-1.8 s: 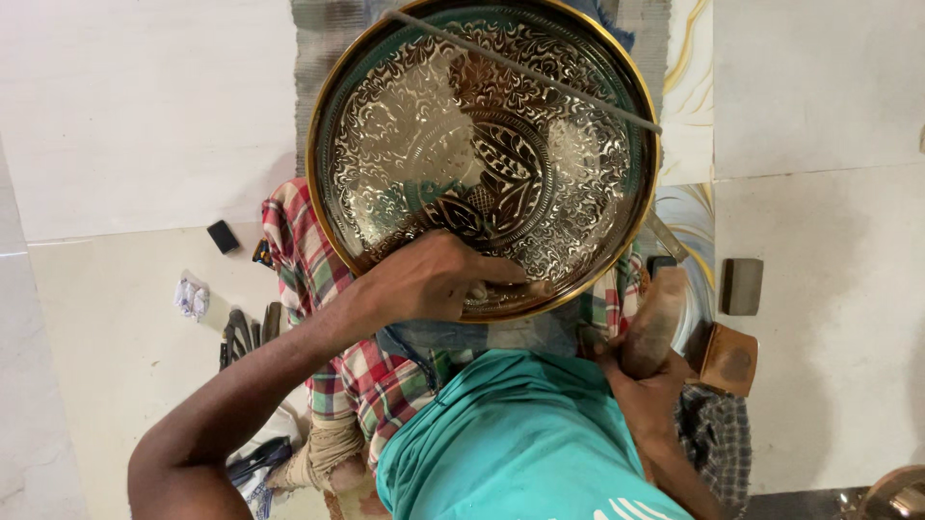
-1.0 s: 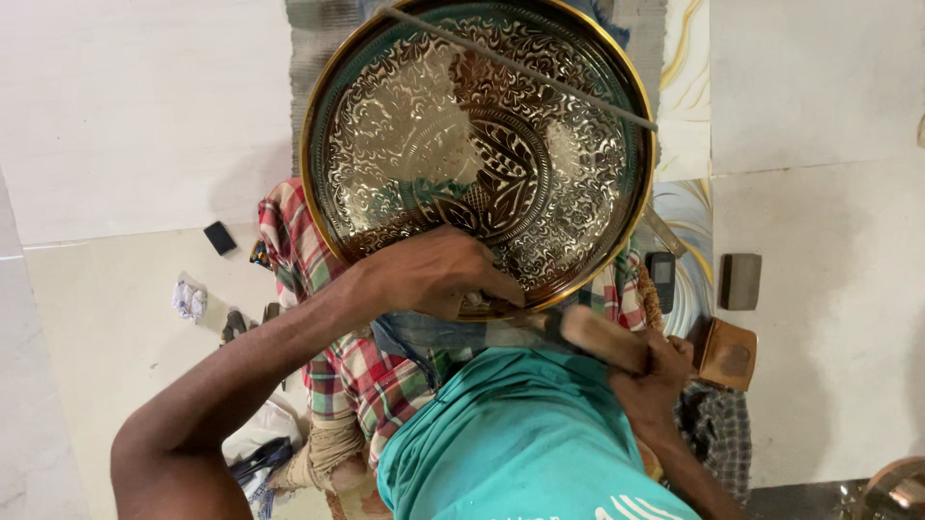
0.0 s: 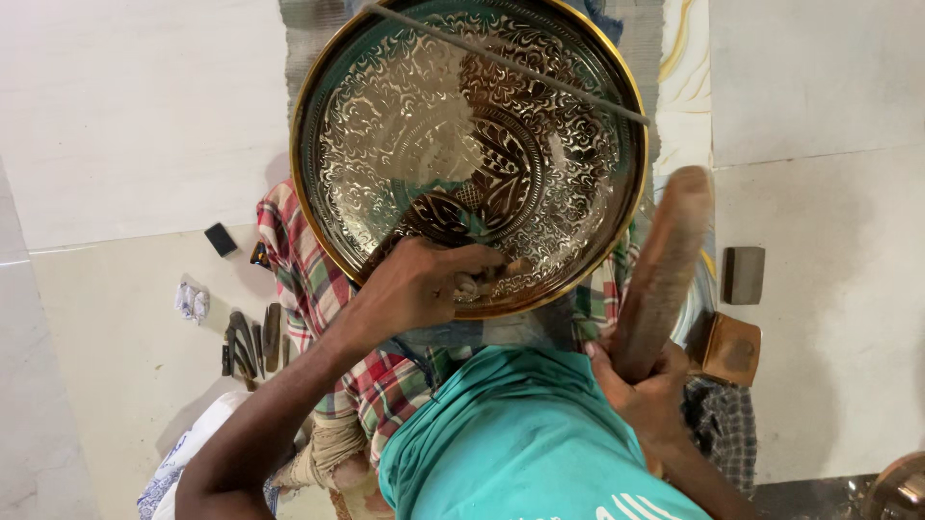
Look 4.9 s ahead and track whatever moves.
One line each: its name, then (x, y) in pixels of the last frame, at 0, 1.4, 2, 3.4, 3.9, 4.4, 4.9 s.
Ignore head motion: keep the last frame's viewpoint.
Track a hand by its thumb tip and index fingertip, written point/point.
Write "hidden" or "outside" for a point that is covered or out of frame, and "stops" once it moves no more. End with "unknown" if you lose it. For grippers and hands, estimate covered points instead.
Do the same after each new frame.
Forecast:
wooden mallet stick: (661, 277) (617, 283) (579, 276) (598, 292) (637, 208) (513, 258) (511, 247)
small engraving chisel: (502, 270) (510, 283) (514, 280) (479, 276) stops
left hand: (459, 291)/(504, 253) (454, 293)/(511, 268) (448, 300)/(502, 269) (434, 296)/(474, 262) (432, 288)/(469, 263) (428, 296)/(469, 263) (433, 309)/(474, 265)
right hand: (591, 340)/(605, 330) (585, 337)/(598, 320) (575, 356)/(590, 340) (571, 367)/(589, 349) (587, 320)/(602, 294) (582, 340)/(587, 304) (577, 332)/(586, 304)

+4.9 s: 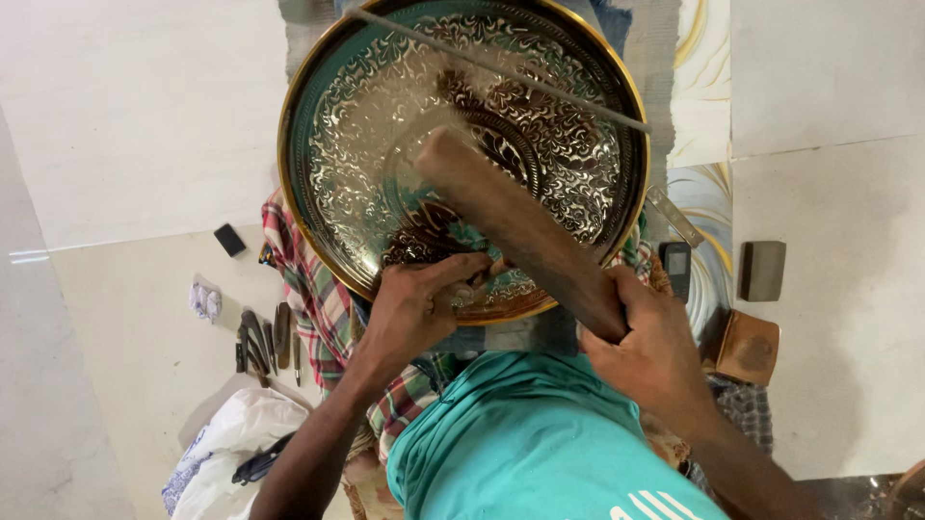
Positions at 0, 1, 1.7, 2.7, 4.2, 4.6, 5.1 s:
wooden mallet stick: (523, 235) (546, 251) (513, 202) (574, 255) (451, 201) (461, 206) (477, 194)
left hand: (444, 299)/(485, 255) (448, 290)/(485, 255) (452, 284)/(478, 253) (462, 292)/(474, 275) (450, 296)/(468, 254) (456, 306)/(471, 258) (457, 308)/(477, 252)
right hand: (590, 322)/(599, 293) (600, 333)/(615, 300) (585, 299)/(600, 271) (593, 354)/(615, 325) (593, 305)/(596, 261) stops

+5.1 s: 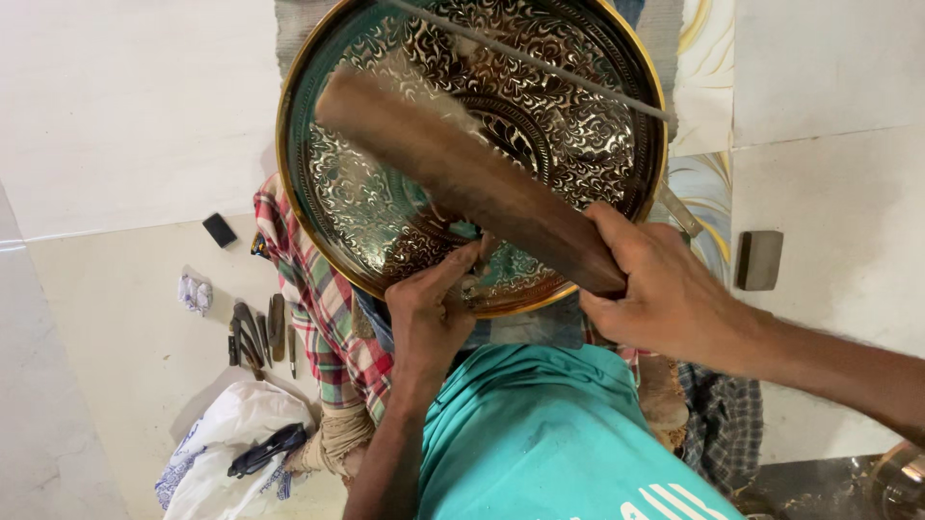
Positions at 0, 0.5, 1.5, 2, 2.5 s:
wooden mallet stick: (471, 182) (477, 211) (474, 216) (476, 212) (443, 203)
small engraving chisel: (481, 256) (475, 261) (469, 262) (468, 268) (464, 267)
left hand: (451, 297)/(471, 241) (455, 281)/(467, 238) (441, 277)/(466, 244) (453, 276)/(466, 248) (441, 274)/(456, 241)
right hand: (586, 290)/(585, 254) (597, 302)/(584, 247) (598, 288)/(592, 233) (583, 300)/(575, 243) (566, 292)/(556, 232)

